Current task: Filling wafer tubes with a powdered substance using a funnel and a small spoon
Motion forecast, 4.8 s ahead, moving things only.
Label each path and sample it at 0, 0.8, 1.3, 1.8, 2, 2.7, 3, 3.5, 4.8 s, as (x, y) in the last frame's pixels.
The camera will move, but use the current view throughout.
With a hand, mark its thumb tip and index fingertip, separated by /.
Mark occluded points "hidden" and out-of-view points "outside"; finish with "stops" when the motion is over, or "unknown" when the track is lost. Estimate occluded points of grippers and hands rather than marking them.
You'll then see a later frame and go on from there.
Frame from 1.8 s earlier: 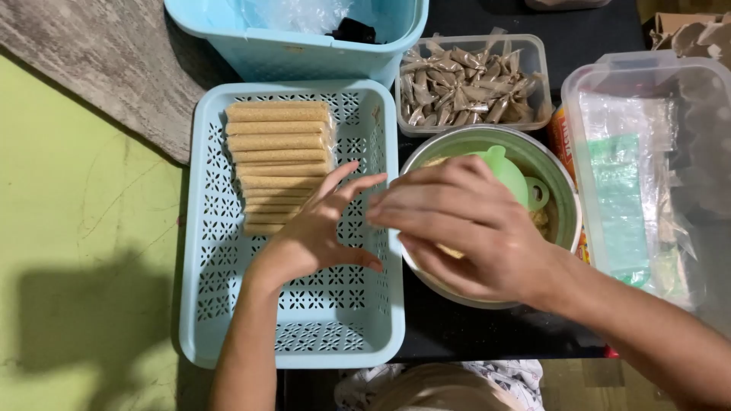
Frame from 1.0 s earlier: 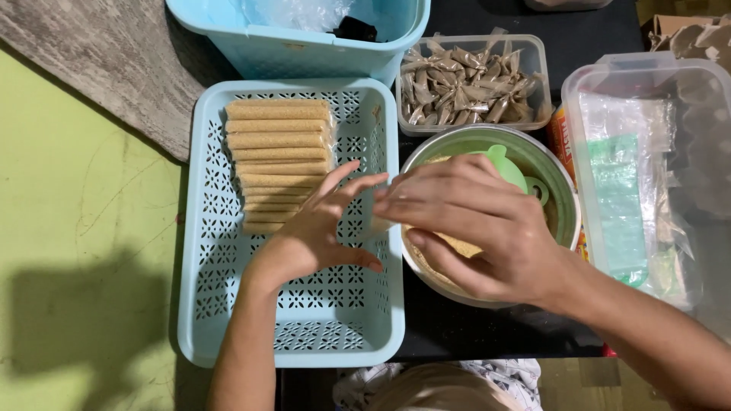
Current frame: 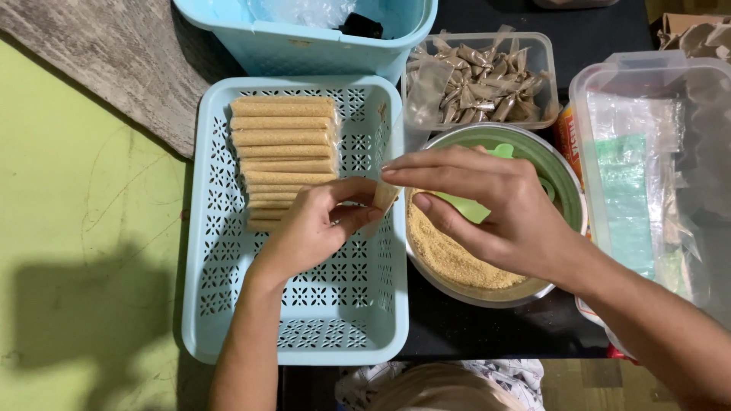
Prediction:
powder-filled clear plastic tube: (385, 198) (368, 203) (375, 203) (375, 197) (383, 206) (382, 205) (388, 203) (392, 191) (318, 159)
left hand: (375, 217)/(386, 210) (381, 243)/(369, 151) (383, 253)/(378, 161) (386, 254)/(382, 163) (380, 258)/(375, 160) (384, 253)/(385, 169) (386, 230)/(386, 206) (386, 197)/(377, 175) (314, 161)/(291, 142)
right hand: (417, 198)/(388, 177) (389, 226)/(359, 195) (390, 240)/(367, 213) (393, 239)/(370, 206) (403, 242)/(382, 215) (398, 244)/(374, 218) (443, 189)/(414, 171) (432, 170)/(410, 154) (404, 176)/(385, 167)

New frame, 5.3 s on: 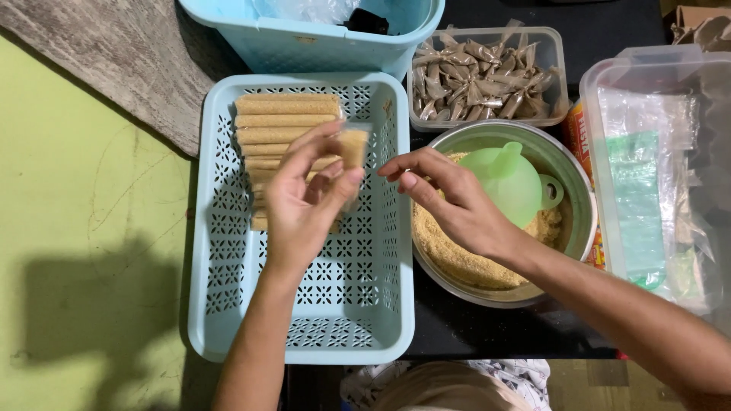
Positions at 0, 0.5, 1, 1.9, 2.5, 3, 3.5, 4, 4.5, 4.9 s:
powder-filled clear plastic tube: (353, 154) (379, 183) (366, 184) (381, 199) (376, 227) (387, 213) (389, 209) (396, 206) (407, 196) (399, 188)
left hand: (365, 174)/(353, 145) (377, 205)/(379, 181) (384, 234)/(369, 169) (400, 266)/(379, 168) (399, 269)/(380, 160) (400, 267)/(386, 159) (399, 270)/(385, 161) (401, 266)/(394, 173) (404, 218)/(405, 187) (395, 204)/(388, 175)
right hand: (404, 175)/(384, 172) (432, 173)/(395, 139) (393, 228)/(366, 189) (402, 248)/(377, 211) (404, 265)/(370, 226) (401, 252)/(379, 233) (408, 252)/(384, 229) (420, 249)/(389, 226) (465, 196)/(435, 168) (473, 150)/(450, 115)

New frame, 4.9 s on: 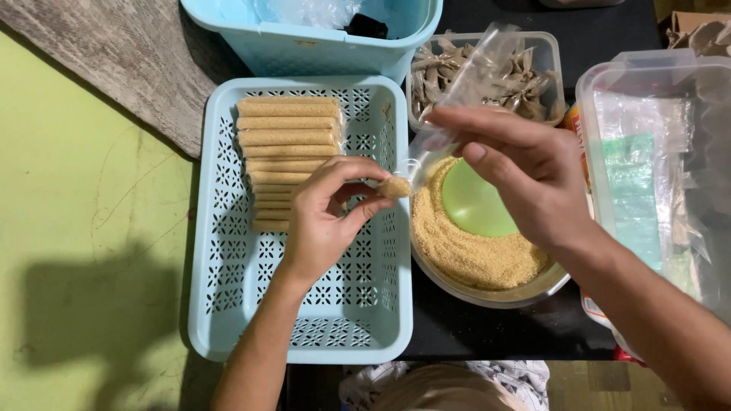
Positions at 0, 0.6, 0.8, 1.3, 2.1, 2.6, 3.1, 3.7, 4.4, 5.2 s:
powder-filled clear plastic tube: (395, 187) (380, 184) (378, 185) (370, 178) (334, 156) (308, 142) (290, 190) hidden hidden hidden
left hand: (392, 204)/(385, 175) (382, 193)/(372, 173) (382, 195)/(372, 175) (372, 195)/(354, 167) (346, 165)/(329, 140) (310, 150)/(288, 135) (212, 142)/(134, 126) (276, 146)/(268, 123) (433, 252)/(438, 242) (441, 237)/(447, 229)
right hand: (467, 150)/(445, 116) (408, 196)/(380, 166) (399, 206)/(379, 168) (398, 201)/(386, 170) (363, 213)/(362, 152) (349, 186)/(344, 167) (318, 202)/(303, 189) (347, 186)/(345, 188) (627, 186)/(629, 177) (649, 168)/(659, 164)

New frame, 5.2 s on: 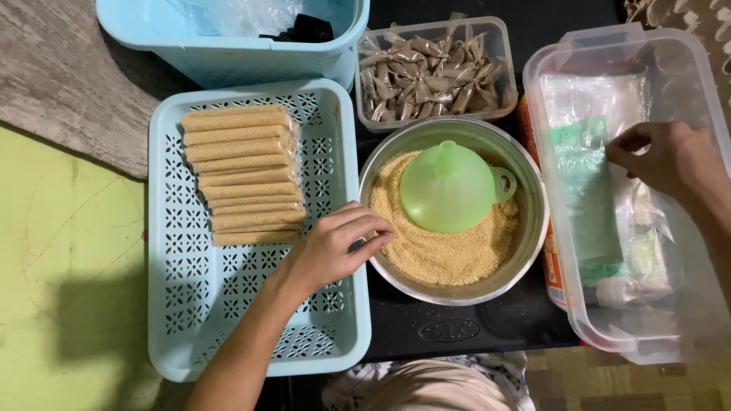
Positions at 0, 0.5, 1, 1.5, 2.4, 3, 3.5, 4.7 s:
empty clear plastic sleeve: hidden (615, 153) (404, 233) (391, 229) (367, 202) (394, 200) (362, 209) (386, 213)
left hand: (389, 242)/(394, 233) (390, 241)/(393, 231) (347, 247)/(391, 196) (356, 221)/(354, 249) (320, 189)/(307, 174) (346, 222)/(354, 216) (352, 225)/(337, 164) (379, 211)/(387, 205)
right hand: (606, 149)/(617, 145) (613, 132)/(625, 146) (431, 216)/(434, 216) (421, 235)/(434, 236) (439, 213)/(422, 214) (462, 185)/(449, 170) (442, 209)/(425, 208) (446, 185)/(473, 135)

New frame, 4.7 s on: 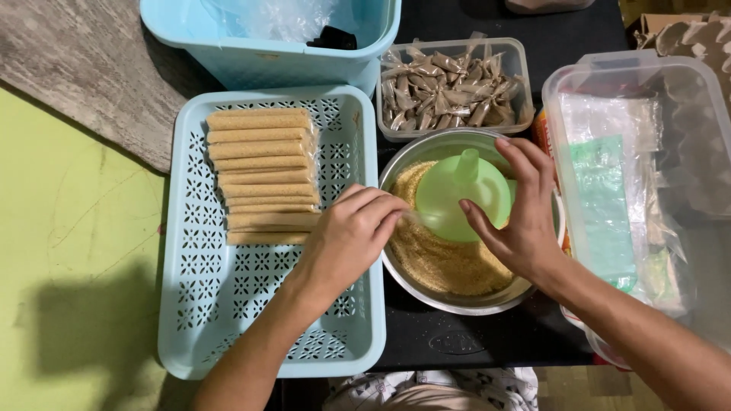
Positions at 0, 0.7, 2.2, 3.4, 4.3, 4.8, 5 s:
empty clear plastic sleeve: (405, 217) (323, 236) (329, 235) (383, 207) (390, 207) (398, 201) (404, 203)
green plastic funnel: (463, 198) (458, 197) (493, 170) (474, 170) (521, 135) (524, 132) (531, 130)
left hand: (398, 215)/(406, 210) (410, 226)/(418, 221) (420, 234)/(427, 210) (395, 209)/(393, 199) (398, 214)/(394, 197) (399, 214)/(400, 188) (400, 216)/(401, 192)
right hand: (467, 192)/(499, 143) (465, 190)/(474, 158) (453, 208)/(449, 191) (507, 184)/(539, 116) (517, 189)/(528, 165) (525, 191)/(534, 162) (537, 197)/(542, 163)

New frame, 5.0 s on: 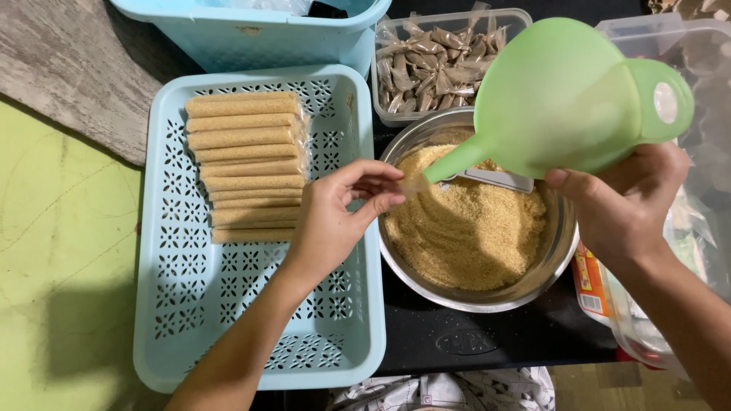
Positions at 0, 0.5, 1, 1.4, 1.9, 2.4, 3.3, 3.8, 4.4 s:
empty clear plastic sleeve: (407, 188) (408, 188) (403, 192) (395, 194) (379, 195) (368, 207) (330, 239) hidden hidden
green plastic funnel: (551, 99) (548, 104) (531, 114) (508, 127) (476, 140) (465, 144) (394, 195) (367, 218) (369, 214)
small gray measuring spoon: (485, 176) (485, 176) (485, 176) (485, 176) (485, 176) (485, 176) (485, 176) (485, 176) (468, 172)
left hand: (403, 203)/(404, 175) (402, 204)/(405, 178) (408, 207)/(407, 181) (402, 202)/(399, 177) (402, 200)/(395, 163) (370, 218)/(383, 204) (333, 244)/(336, 229) (328, 236)/(333, 230) (327, 222)/(327, 239)
right hand: (561, 175)/(565, 137) (557, 175)/(561, 134) (536, 186)/(550, 147) (515, 198)/(538, 183) (490, 214)/(502, 187) (488, 221)/(514, 159) (470, 235)/(424, 230) (451, 235)/(425, 241) (500, 181)/(496, 161)

